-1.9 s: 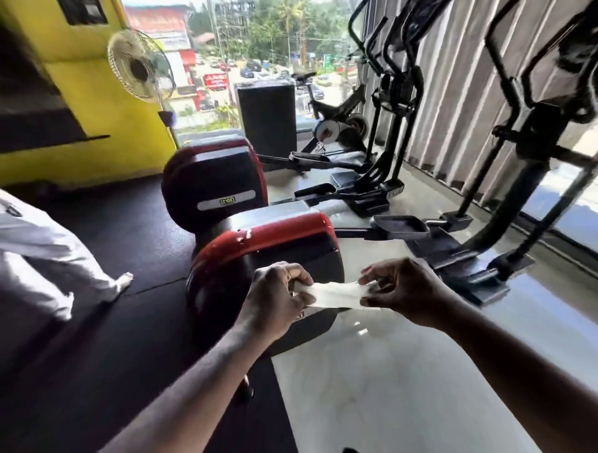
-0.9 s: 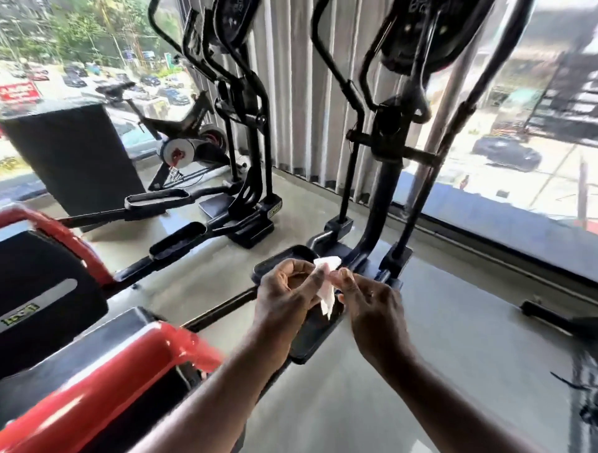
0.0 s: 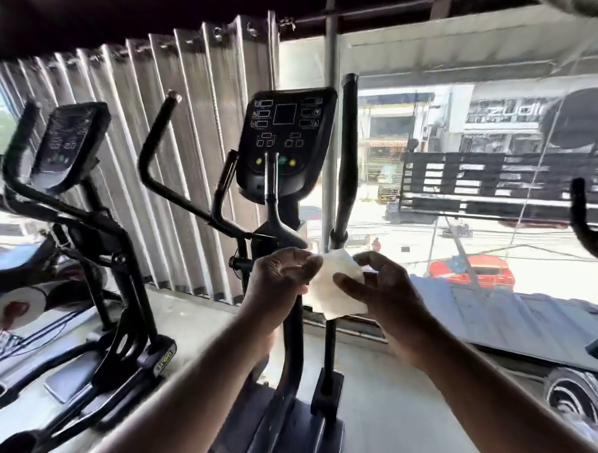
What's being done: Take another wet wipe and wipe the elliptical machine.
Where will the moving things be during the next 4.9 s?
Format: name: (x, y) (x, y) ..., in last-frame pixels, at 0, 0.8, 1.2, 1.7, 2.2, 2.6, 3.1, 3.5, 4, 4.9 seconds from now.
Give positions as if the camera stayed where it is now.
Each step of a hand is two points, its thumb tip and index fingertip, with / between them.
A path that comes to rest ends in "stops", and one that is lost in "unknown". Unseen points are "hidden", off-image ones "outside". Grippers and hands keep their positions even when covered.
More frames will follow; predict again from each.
white wet wipe: (335, 283) (379, 86) (341, 78) (350, 73) (341, 79) (343, 75) (341, 80) (339, 76) (338, 81) (343, 98)
left hand: (320, 258)/(319, 261) (348, 107)/(338, 111) (349, 101)/(351, 101) (356, 98)/(350, 121) (357, 102)/(352, 124) (358, 103)/(351, 126) (357, 105)/(349, 129) (353, 106)/(346, 130) (356, 107)/(342, 132) (362, 138)/(352, 143)
right hand: (335, 280)/(342, 270) (384, 78)/(378, 69) (344, 78)/(337, 87) (354, 77)/(340, 82) (343, 76)/(338, 74) (340, 76)/(341, 87) (344, 75)/(338, 89) (342, 75)/(338, 87) (345, 79)/(336, 85) (350, 100)/(342, 98)

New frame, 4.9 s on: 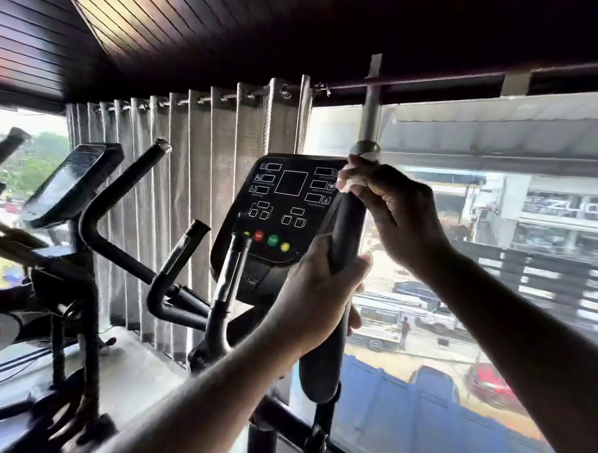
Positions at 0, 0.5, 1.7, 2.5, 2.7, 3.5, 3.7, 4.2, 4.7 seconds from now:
white wet wipe: (348, 179) (338, 267) (339, 191) (339, 233) (330, 276) (379, 168) (362, 218) (364, 198) (360, 237)
left hand: (370, 259)/(354, 261) (340, 351)/(337, 356) (295, 369)/(306, 343) (289, 258)/(296, 256) (308, 258)/(309, 254) (350, 252)/(343, 236) (346, 254)/(342, 238) (346, 256)/(343, 264) (336, 286)/(334, 271)
right hand: (358, 184)/(347, 178) (341, 290)/(327, 275) (337, 156)/(341, 172) (348, 220)/(337, 216) (354, 286)/(331, 270) (377, 180)/(386, 164) (348, 229)/(350, 216) (351, 208)/(360, 196) (354, 247)/(348, 237)

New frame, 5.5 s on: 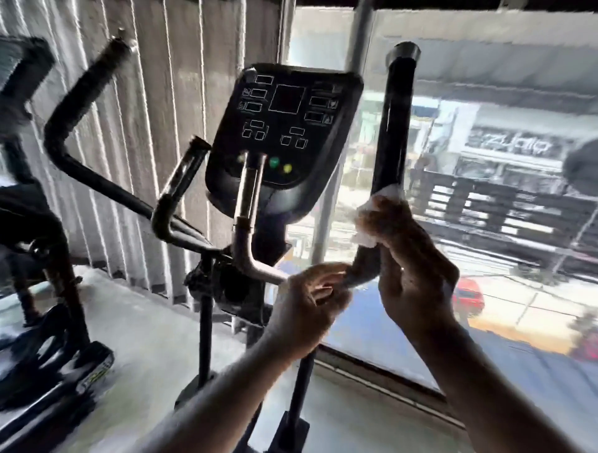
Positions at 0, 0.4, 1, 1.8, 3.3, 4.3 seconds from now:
white wet wipe: (374, 215) (382, 217) (411, 247) (361, 288) (344, 286) (323, 235)
left hand: (344, 292)/(351, 269) (323, 304)/(330, 294) (320, 269)/(322, 262) (371, 247)/(373, 216) (363, 257)/(364, 223) (275, 269)/(287, 249)
right hand: (388, 238)/(366, 225) (388, 255)/(364, 244) (417, 237)/(418, 212) (372, 278)/(367, 258) (337, 301)/(349, 276) (345, 264)/(324, 242)

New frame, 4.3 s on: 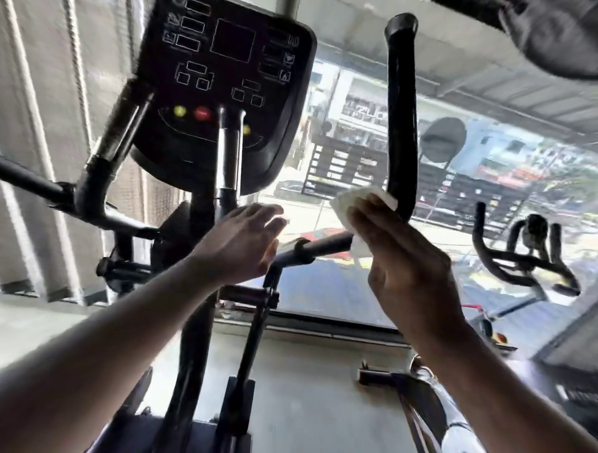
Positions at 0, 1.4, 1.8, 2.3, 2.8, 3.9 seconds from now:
white wet wipe: (360, 207) (326, 233) (302, 239) (372, 231) (399, 137) (407, 22)
left hand: (270, 243)/(278, 221) (266, 249)/(254, 253) (271, 249)/(259, 251) (303, 224)/(297, 227) (356, 185)/(352, 174) (407, 143)/(400, 120)
right hand: (389, 233)/(358, 213) (342, 257)/(336, 270) (325, 263)/(327, 273) (386, 212)/(376, 224) (444, 140)/(396, 141) (408, 57)/(401, 30)

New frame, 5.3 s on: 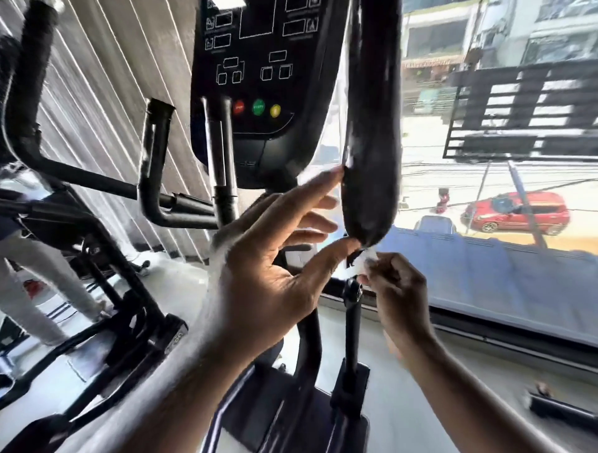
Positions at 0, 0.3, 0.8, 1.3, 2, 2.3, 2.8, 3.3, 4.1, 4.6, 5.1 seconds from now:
white wet wipe: (360, 262) (290, 261) (198, 89) (198, 113) (208, 105) (205, 101) (202, 107) (209, 97) (195, 113) (199, 91) (208, 125)
left hand: (348, 247)/(327, 182) (220, 233)/(214, 216) (155, 173)/(158, 165) (184, 104)/(184, 97) (183, 112)/(180, 122) (184, 114)/(179, 123) (187, 115)/(181, 123) (189, 115)/(182, 126) (189, 116)/(184, 124) (194, 122)/(195, 100) (194, 112)/(191, 117)
right hand: (368, 264)/(366, 268) (294, 259)/(290, 260) (205, 91)/(206, 77) (191, 97)/(199, 108) (202, 106)/(209, 113) (208, 93)/(196, 109) (200, 101)/(198, 107) (210, 94)/(195, 107) (211, 88)/(186, 102) (207, 109)/(209, 94) (214, 156)/(203, 143)

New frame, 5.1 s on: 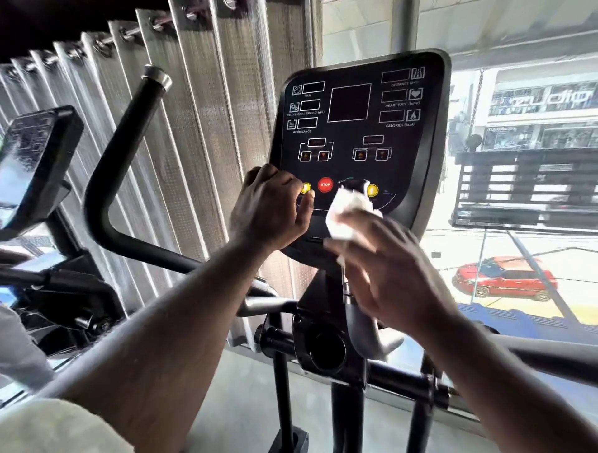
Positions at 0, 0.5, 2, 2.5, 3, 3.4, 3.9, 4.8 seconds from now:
white wet wipe: (347, 211) (352, 183) (349, 215) (347, 186) (354, 251) (356, 199) (352, 328) (343, 339)
left hand: (305, 192)/(294, 195) (311, 193)/(292, 199) (300, 191)/(287, 205) (299, 192)/(286, 206) (298, 194)/(286, 207) (297, 187)/(284, 208) (303, 191)/(285, 211) (336, 261)/(329, 251)
right hand: (352, 246)/(334, 230) (347, 232)/(333, 202) (387, 176)/(329, 209) (343, 242)/(332, 211) (336, 252)/(355, 216) (364, 185)/(328, 212) (343, 307)/(353, 328) (342, 324)/(357, 324)

